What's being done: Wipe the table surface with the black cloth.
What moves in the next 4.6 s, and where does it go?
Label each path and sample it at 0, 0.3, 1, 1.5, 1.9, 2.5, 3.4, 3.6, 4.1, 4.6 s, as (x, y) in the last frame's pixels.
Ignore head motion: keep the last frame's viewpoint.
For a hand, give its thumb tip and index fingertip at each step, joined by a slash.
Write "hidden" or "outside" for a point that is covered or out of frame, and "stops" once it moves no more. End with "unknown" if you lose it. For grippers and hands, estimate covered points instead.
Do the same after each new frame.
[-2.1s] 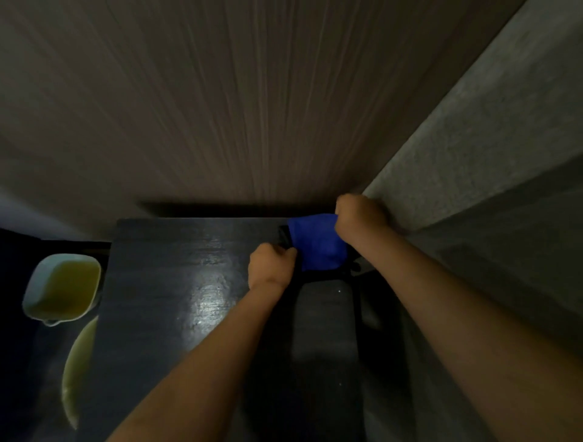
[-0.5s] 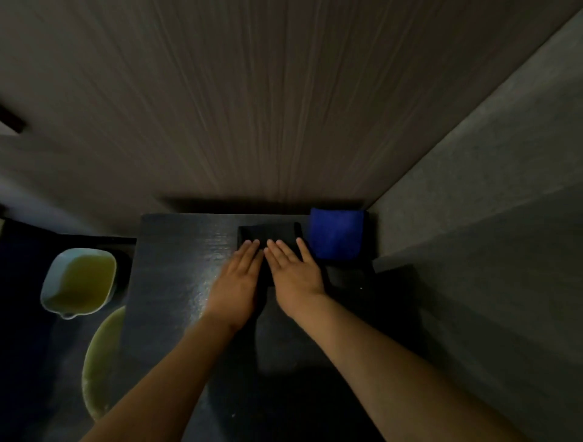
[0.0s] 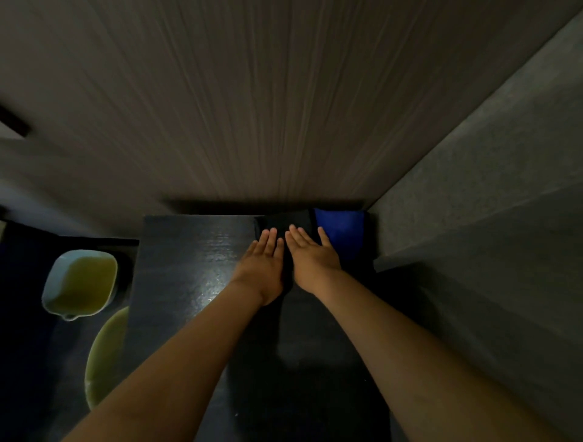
black cloth: (284, 239) (285, 240) (284, 239) (243, 239) (204, 239) (160, 239) (159, 264) (160, 283) (172, 286) (234, 291)
left hand: (288, 268)/(281, 229) (285, 272)/(282, 231) (278, 268)/(276, 231) (235, 269)/(234, 229) (195, 270)/(196, 228) (154, 270)/(153, 228) (163, 304)/(151, 257) (163, 325)/(150, 276) (169, 317)/(167, 274) (232, 325)/(231, 280)
right hand: (298, 261)/(287, 224) (295, 262)/(284, 228) (296, 264)/(281, 229) (248, 268)/(241, 230) (209, 269)/(202, 230) (169, 270)/(161, 228) (165, 293)/(159, 250) (175, 315)/(163, 269) (180, 321)/(174, 273) (228, 326)/(233, 278)

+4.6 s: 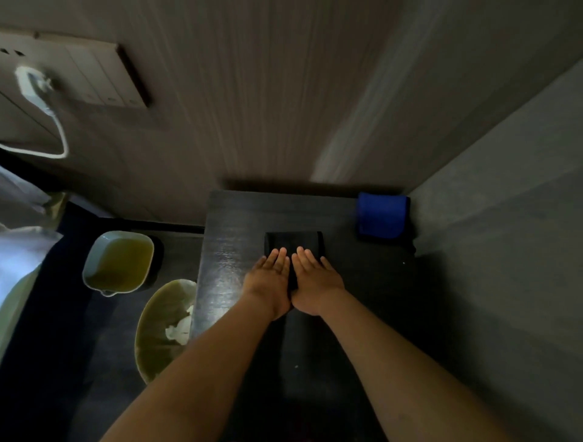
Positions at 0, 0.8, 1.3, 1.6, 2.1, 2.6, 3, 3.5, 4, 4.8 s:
black cloth: (294, 259) (354, 267) (390, 264) (399, 265) (397, 265) (399, 275) (403, 286) (402, 292) (381, 293) (337, 293)
left hand: (293, 287)/(290, 250) (358, 295)/(348, 256) (389, 293)/(383, 255) (397, 291)/(391, 254) (395, 292)/(390, 255) (398, 304)/(393, 267) (401, 317)/(395, 278) (399, 324)/(394, 283) (378, 326)/(371, 284) (336, 326)/(330, 281)
right hand: (290, 289)/(291, 249) (352, 299)/(350, 254) (387, 297)/(386, 253) (397, 295)/(394, 253) (398, 286)/(391, 253) (398, 300)/(392, 266) (405, 313)/(396, 276) (406, 318)/(396, 280) (386, 321)/(375, 282) (343, 323)/(330, 284)

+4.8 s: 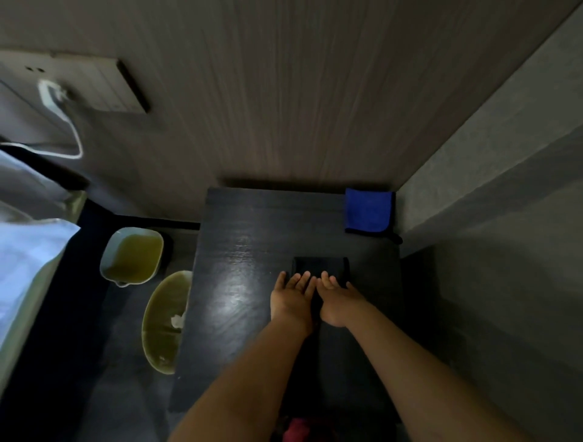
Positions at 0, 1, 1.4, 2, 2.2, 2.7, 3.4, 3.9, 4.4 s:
black cloth: (321, 283) (256, 282) (227, 283) (210, 283) (212, 283) (212, 303) (220, 308) (242, 310) (270, 311)
left hand: (318, 312)/(315, 271) (253, 305)/(249, 270) (223, 302)/(221, 271) (203, 308)/(205, 273) (203, 307)/(205, 274) (203, 327)/(206, 294) (211, 336)/(215, 299) (240, 340)/(237, 301) (271, 343)/(264, 301)
right hand: (325, 310)/(316, 274) (257, 303)/(255, 274) (224, 304)/(228, 274) (206, 307)/(212, 275) (208, 307)/(212, 275) (205, 333)/(211, 296) (225, 340)/(219, 300) (248, 338)/(242, 301) (281, 342)/(269, 302)

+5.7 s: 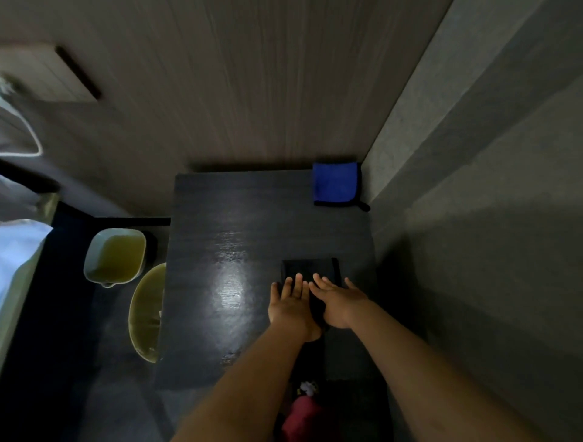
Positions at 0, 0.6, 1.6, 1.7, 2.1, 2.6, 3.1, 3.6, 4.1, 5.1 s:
black cloth: (312, 284) (336, 285) (356, 285) (357, 286) (363, 310) (361, 313) (342, 313) (303, 318) (261, 324) (202, 334)
left hand: (323, 322)/(306, 277) (348, 324)/(330, 277) (370, 325)/(351, 276) (369, 325)/(353, 277) (374, 354)/(359, 302) (367, 345)/(353, 303) (343, 338)/(334, 303) (293, 347)/(290, 306) (255, 354)/(249, 312) (198, 364)/(191, 322)
right hand: (326, 312)/(309, 278) (353, 310)/(333, 278) (372, 312)/(353, 278) (369, 315)/(352, 279) (377, 341)/(358, 304) (372, 344)/(357, 304) (345, 343)/(337, 306) (323, 349)/(298, 311) (282, 357)/(259, 319) (221, 361)/(203, 326)

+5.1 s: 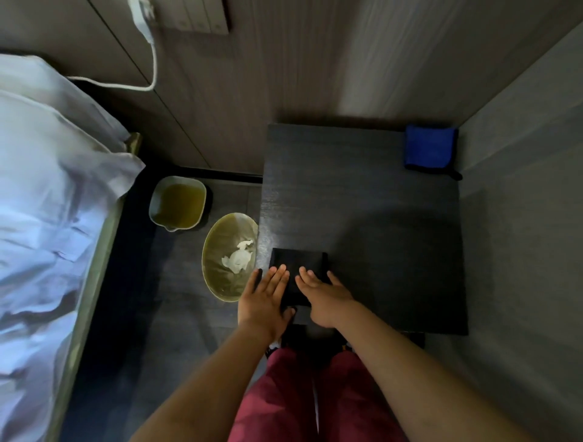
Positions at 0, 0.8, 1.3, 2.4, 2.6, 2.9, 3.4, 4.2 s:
black cloth: (298, 276) (281, 278) (275, 305) (355, 318) (372, 320) (402, 322) (450, 326) (457, 300)
left hand: (297, 302)/(287, 265) (278, 304)/(270, 268) (278, 342)/(265, 296) (360, 356)/(347, 310) (376, 357)/(364, 311) (407, 360)/(394, 312) (459, 367)/(442, 318) (468, 325)/(453, 290)
right hand: (316, 302)/(296, 270) (292, 303)/(280, 272) (281, 336)/(276, 299) (369, 352)/(354, 310) (387, 354)/(371, 312) (418, 355)/(401, 313) (463, 362)/(449, 318) (463, 321)/(460, 285)

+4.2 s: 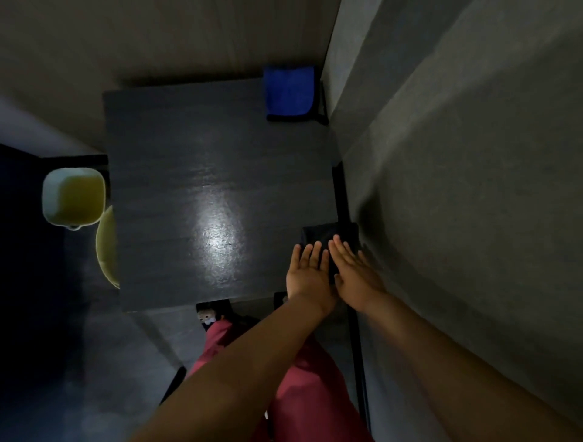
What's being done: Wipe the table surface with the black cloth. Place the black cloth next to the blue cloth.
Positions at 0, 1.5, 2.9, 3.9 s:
black cloth: (330, 251) (307, 148) (283, 80) (286, 89)
left hand: (336, 274)/(326, 242) (291, 147)/(291, 136) (261, 58)/(253, 66) (264, 76)/(257, 86)
right hand: (337, 270)/(334, 235) (331, 124)/(326, 115) (303, 52)/(309, 53) (319, 58)/(319, 58)

